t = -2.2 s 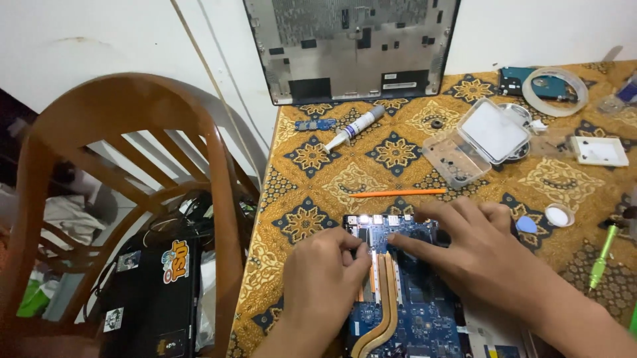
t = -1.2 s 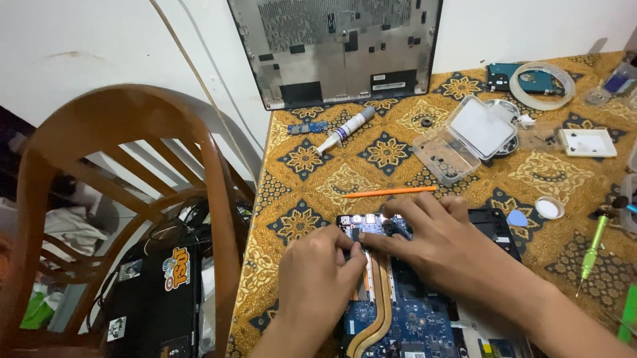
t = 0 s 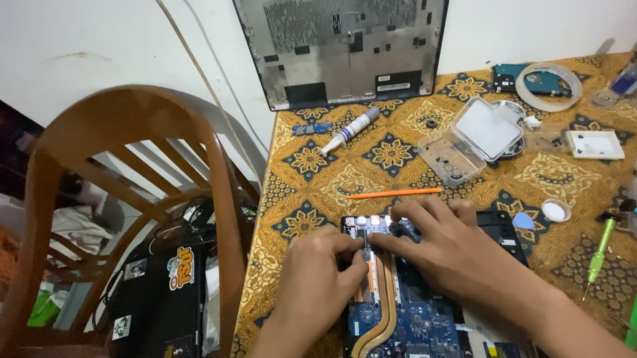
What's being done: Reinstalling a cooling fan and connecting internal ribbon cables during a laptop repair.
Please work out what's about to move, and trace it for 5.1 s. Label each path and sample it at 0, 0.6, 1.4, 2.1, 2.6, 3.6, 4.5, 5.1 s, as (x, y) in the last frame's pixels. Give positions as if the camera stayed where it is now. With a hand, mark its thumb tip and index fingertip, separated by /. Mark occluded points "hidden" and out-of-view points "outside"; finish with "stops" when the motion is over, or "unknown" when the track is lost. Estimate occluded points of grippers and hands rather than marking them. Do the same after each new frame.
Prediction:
green precision screwdriver: (599, 255) (599, 255) (599, 255) (597, 259) (603, 257) (546, 109) (551, 192) (610, 139)
small clear plastic screw box with hinged lid: (470, 142) (470, 142) (470, 142) (470, 142) (470, 142) (464, 143) (506, 257) (500, 263)
left hand: (360, 251)/(365, 250) (356, 252)/(359, 253) (362, 253)/(356, 262) (361, 257)/(359, 266) (355, 255)/(368, 253) (335, 240)/(351, 231) (340, 241)/(353, 234) (361, 249)/(370, 237)
right hand: (410, 245)/(372, 238) (405, 250)/(364, 240) (550, 228)/(548, 224) (569, 261)/(586, 261) (578, 279)/(591, 266) (483, 132)/(522, 116) (550, 230)/(548, 227) (603, 196)/(572, 181)

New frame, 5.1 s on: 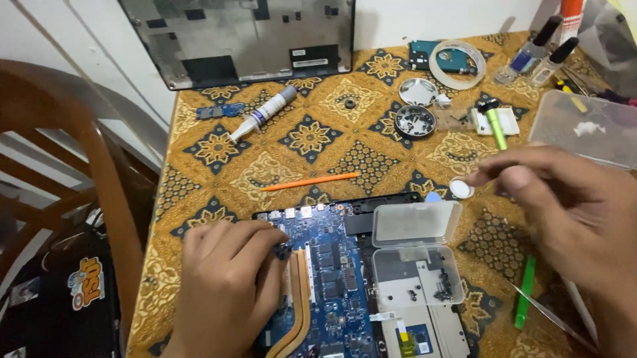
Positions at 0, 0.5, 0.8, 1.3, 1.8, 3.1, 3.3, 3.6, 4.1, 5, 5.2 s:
green precision screwdriver: (497, 132) (425, 265) (454, 271) (455, 296) (448, 263) (440, 259) (457, 250) (480, 249) (477, 258) (249, 191) (255, 194)
left hand: (276, 251)/(286, 237) (274, 247)/(280, 240) (272, 249)/(282, 238) (260, 253)/(277, 246) (336, 271)/(337, 265) (327, 273)/(328, 262) (384, 318)/(370, 272) (411, 304)/(399, 268) (409, 298)/(398, 289) (272, 235)/(268, 225) (261, 241)/(265, 233)
right hand: (502, 180)/(476, 165) (439, 285)/(409, 273) (427, 302)/(408, 280) (420, 325)/(399, 300) (422, 291)/(405, 280) (418, 283)/(397, 277) (427, 272)/(418, 260) (443, 270)/(435, 258) (434, 282)/(433, 263) (266, 226)/(236, 152) (271, 228)/(240, 160)

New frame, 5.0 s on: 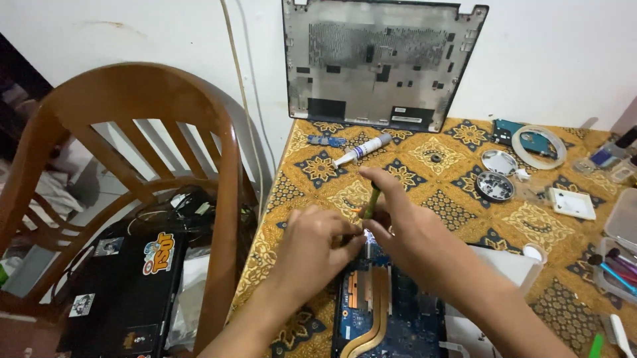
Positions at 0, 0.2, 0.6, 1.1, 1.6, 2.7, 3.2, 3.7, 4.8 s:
green precision screwdriver: (371, 204) (372, 208) (370, 210) (370, 211) (366, 216) (370, 214) (364, 217) (361, 219) (368, 221)
left hand: (364, 246)/(361, 237) (354, 248)/(358, 243) (340, 236)/(352, 237) (339, 247)/(353, 247) (351, 263)/(361, 256) (341, 262)/(362, 252) (338, 263)/(359, 255) (340, 263)/(361, 254) (340, 263)/(358, 260)
right hand: (368, 235)/(364, 174) (369, 239)/(363, 180) (368, 237)/(361, 185) (367, 236)/(362, 186) (367, 241)/(352, 192) (368, 233)/(353, 189) (365, 236)/(356, 199) (366, 238)/(347, 198) (354, 225)/(359, 205)

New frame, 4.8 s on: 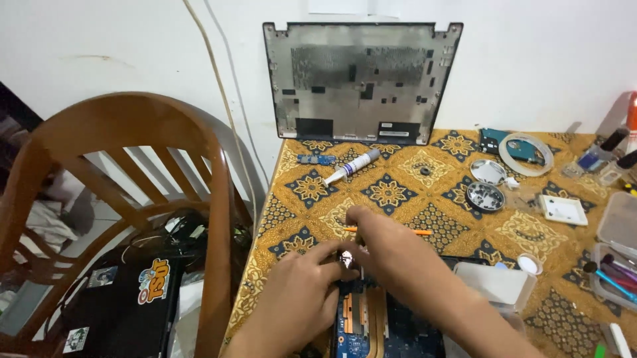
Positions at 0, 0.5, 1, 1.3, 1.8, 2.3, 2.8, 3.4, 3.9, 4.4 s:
green precision screwdriver: (357, 240) (350, 241) (361, 236) (527, 238) (565, 266) (530, 284) (505, 298) (499, 299) (528, 294) (498, 295)
left hand: (333, 285)/(351, 279) (329, 285)/(355, 274) (331, 285)/(350, 279) (338, 286)/(357, 266) (397, 292)/(404, 267) (391, 282)/(414, 265) (419, 294)/(436, 288) (439, 308)/(444, 303) (473, 338)/(455, 305) (459, 318)/(461, 307)
right hand: (344, 245)/(348, 223) (350, 261)/(346, 237) (350, 252)/(351, 223) (498, 266)/(525, 189) (539, 288)/(593, 236) (514, 303)/(545, 246) (490, 327)/(512, 266) (493, 329)/(488, 270) (519, 320)/(537, 255) (493, 323)/(496, 257)

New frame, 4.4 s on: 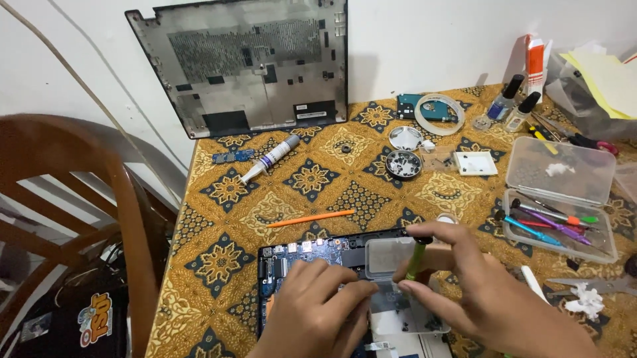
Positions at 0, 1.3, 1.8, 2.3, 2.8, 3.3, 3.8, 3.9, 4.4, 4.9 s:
green precision screwdriver: (414, 264) (422, 268) (421, 270) (425, 273) (423, 280) (382, 295) (331, 189) (327, 192) (331, 209) (336, 202)
left hand: (371, 299)/(373, 287) (385, 330)/(371, 291) (383, 315)/(372, 305) (376, 309)/(366, 302) (368, 309)/(355, 304) (362, 301)/(350, 298) (329, 225)/(324, 226) (329, 225)/(327, 226) (313, 242)/(333, 235) (312, 239)/(335, 232)
right hand: (412, 292)/(409, 226) (408, 296)/(436, 229) (405, 298)/(443, 233) (405, 302)/(449, 240) (400, 304)/(447, 245) (373, 322)/(401, 285) (334, 215)/(326, 152) (330, 219)/(323, 165) (343, 237)/(324, 186) (349, 231)/(332, 174)

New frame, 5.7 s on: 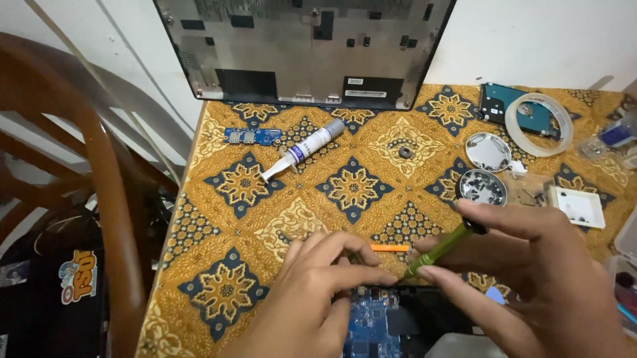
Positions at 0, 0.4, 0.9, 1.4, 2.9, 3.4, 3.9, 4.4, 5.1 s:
green precision screwdriver: (438, 250) (436, 262) (408, 285) (402, 275) (397, 285) (410, 287) (411, 287) hidden hidden
left hand: (337, 287)/(398, 281) (344, 292)/(393, 285) (358, 295)/(383, 291) (355, 312)/(378, 302) (353, 302)/(375, 295) (345, 300)/(371, 293) (345, 297)/(376, 291) (348, 305)/(378, 300) (372, 316)/(370, 293)
right hand: (442, 285)/(460, 204) (449, 308)/(461, 199) (414, 292)/(416, 252) (403, 300)/(411, 248) (399, 311)/(389, 273) (400, 309)/(407, 286) (399, 310)/(401, 294) (403, 307)/(402, 318) (387, 302)/(421, 306)

